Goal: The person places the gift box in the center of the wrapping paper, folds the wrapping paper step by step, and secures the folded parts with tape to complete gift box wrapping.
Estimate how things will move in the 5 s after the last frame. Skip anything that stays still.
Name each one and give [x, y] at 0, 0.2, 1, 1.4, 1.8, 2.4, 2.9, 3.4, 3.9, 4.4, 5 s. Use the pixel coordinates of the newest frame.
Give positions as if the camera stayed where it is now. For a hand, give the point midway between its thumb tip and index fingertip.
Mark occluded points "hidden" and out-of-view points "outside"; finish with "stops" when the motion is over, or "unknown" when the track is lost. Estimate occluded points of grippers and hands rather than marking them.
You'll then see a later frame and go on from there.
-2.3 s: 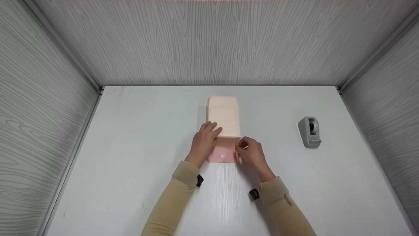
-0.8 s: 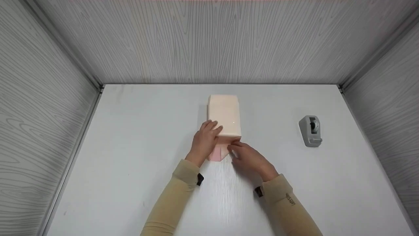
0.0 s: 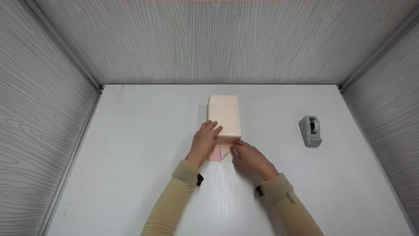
right hand: [230, 149] [230, 149] [226, 156] [218, 168] [219, 166] [228, 155] [220, 165] [226, 152] [233, 134] [229, 130] [229, 129]

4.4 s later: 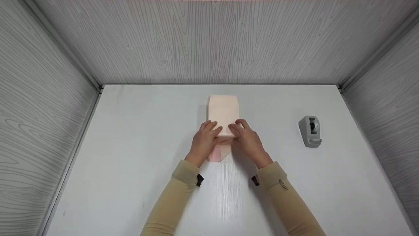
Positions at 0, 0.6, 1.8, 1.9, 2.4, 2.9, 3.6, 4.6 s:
left hand: [218, 129] [216, 133] [207, 138] [206, 138] [206, 142] [208, 147] stops

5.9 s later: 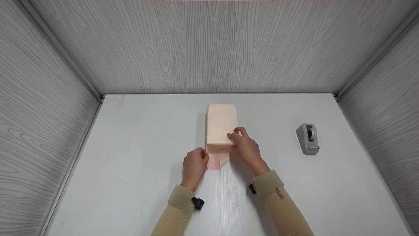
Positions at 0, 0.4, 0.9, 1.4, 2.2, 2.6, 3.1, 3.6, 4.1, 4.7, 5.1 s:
left hand: [203, 152] [203, 153] [203, 156] [209, 156] [215, 157] [217, 157] [216, 160] [218, 160] [219, 162] [218, 164] [219, 169]

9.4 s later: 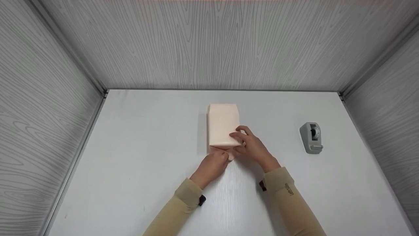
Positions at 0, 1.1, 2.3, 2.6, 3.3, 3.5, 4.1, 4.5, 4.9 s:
left hand: [226, 157] [224, 144] [222, 141] [215, 141] [217, 144] [216, 144] [218, 144] stops

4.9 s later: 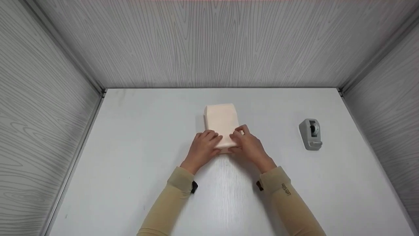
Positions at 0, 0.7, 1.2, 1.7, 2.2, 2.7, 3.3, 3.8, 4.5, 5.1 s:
right hand: [227, 139] [227, 139] [227, 139] [227, 140] [228, 140] [246, 143] [293, 143] [318, 136] [314, 136] [312, 137]

